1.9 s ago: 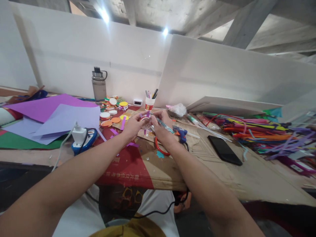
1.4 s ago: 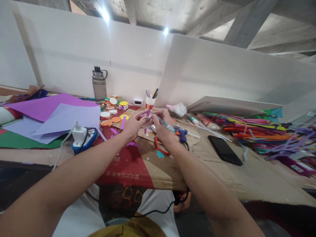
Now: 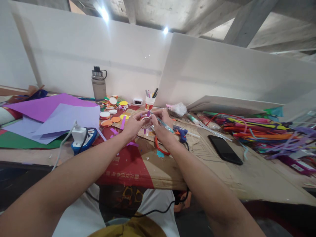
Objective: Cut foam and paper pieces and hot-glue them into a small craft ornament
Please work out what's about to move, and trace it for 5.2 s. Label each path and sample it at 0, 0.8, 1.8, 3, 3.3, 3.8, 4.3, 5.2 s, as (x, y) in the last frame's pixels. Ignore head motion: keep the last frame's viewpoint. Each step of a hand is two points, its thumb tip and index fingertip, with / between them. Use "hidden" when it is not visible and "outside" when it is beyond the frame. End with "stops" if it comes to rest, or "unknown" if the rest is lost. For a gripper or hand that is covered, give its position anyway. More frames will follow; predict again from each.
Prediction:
round paper ornament with purple strips: (147, 118) (146, 118) (136, 114) (143, 117) (146, 117) (149, 116) (149, 108) (123, 103)
light blue utility knife: (166, 126) (168, 125) (146, 140) stops
left hand: (151, 119)/(151, 112) (150, 119)/(150, 111) (139, 110)/(135, 107) (143, 115)/(140, 119) (145, 116)/(142, 119) (137, 107)/(137, 113) (157, 130)/(156, 136) (137, 110)/(140, 116)
right hand: (152, 115)/(153, 115) (153, 114)/(155, 114) (148, 131)/(142, 130) (149, 118)/(154, 112) (145, 122)/(149, 111) (148, 120)/(155, 109) (150, 107)/(154, 109) (121, 104)/(127, 100)

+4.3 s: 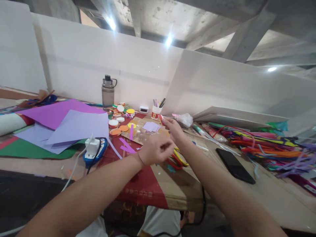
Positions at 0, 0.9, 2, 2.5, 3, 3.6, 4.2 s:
round paper ornament with purple strips: (161, 119) (131, 111) stops
orange-topped paper cup base: (124, 128) (124, 128) (124, 128) (124, 128) (122, 129) (127, 124) (157, 120)
left hand: (174, 146)/(172, 151) (152, 123)/(154, 129) (172, 142)/(172, 147) (182, 164)/(186, 174) (181, 158)/(185, 163) (175, 147)/(178, 152) (146, 119)/(147, 121)
right hand: (162, 119)/(165, 120) (130, 111)/(135, 107) (147, 119)/(149, 124) (136, 130)/(137, 130) (115, 137)/(118, 128) (127, 129)/(127, 115) (155, 124)/(164, 115)

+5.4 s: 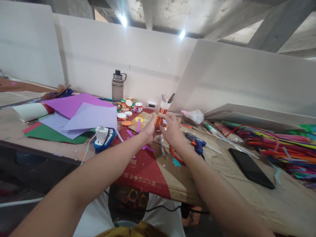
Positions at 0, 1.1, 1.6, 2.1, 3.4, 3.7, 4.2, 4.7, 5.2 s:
orange-topped paper cup base: (159, 122) (158, 123) (157, 121) (142, 109) (157, 111) (158, 111) (148, 105) (143, 105) (143, 106)
white paper cup base: (128, 113) (128, 113) (128, 113) (128, 113) (128, 113) (132, 116) (139, 121) (150, 128) (152, 129)
scissors with red and yellow handles: (174, 152) (174, 152) (174, 152) (174, 152) (174, 152) (174, 152) (174, 152) (174, 152) (176, 145)
left hand: (155, 113)/(164, 120) (154, 113)/(163, 120) (152, 111)/(162, 119) (136, 99)/(147, 105) (150, 99)/(169, 100) (149, 101)/(166, 100) (137, 96)/(156, 95) (133, 96)/(147, 97) (135, 98)/(146, 100)
right hand: (161, 125)/(159, 117) (161, 125)/(160, 119) (165, 120)/(165, 117) (177, 113)/(175, 113) unknown

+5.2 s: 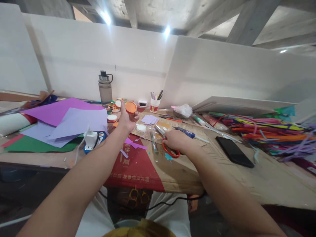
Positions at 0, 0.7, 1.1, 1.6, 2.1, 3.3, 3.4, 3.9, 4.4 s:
orange-topped paper cup base: (131, 107) (134, 112) (137, 112) (140, 113) stops
scissors with red and yellow handles: (166, 142) (170, 140) (177, 123) (173, 131) (172, 134) (172, 136) (172, 136) (170, 136) (168, 138)
left hand: (122, 99)/(134, 100) (131, 107)/(137, 104) (133, 108)/(141, 103) (136, 110)/(142, 103) (139, 111)/(146, 107) (139, 112)/(147, 107) (139, 112)/(147, 107) (140, 112)/(148, 108) (138, 110)/(144, 107)
right hand: (166, 141)/(168, 141) (167, 142)/(167, 136) (166, 131)/(163, 116) (159, 135)/(157, 132) (157, 137)/(161, 138) (157, 135)/(162, 139) (157, 135)/(162, 140) (158, 136)/(163, 141) (155, 137)/(160, 140)

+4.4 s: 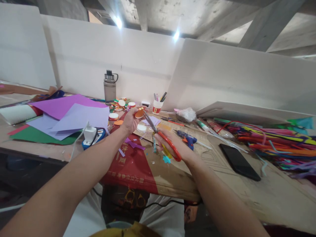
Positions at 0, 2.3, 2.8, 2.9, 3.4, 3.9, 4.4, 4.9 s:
scissors with red and yellow handles: (159, 134) (158, 134) (160, 130) (164, 127) stops
left hand: (139, 109)/(145, 106) (144, 111)/(147, 109) (137, 102)/(142, 108) (137, 101)/(142, 108) (140, 102)/(144, 110) (139, 102)/(144, 113) (140, 103)/(143, 113) (142, 103)/(144, 112)
right hand: (153, 137)/(158, 140) (153, 139)/(152, 132) (160, 134)/(157, 126) (164, 132)/(161, 123) stops

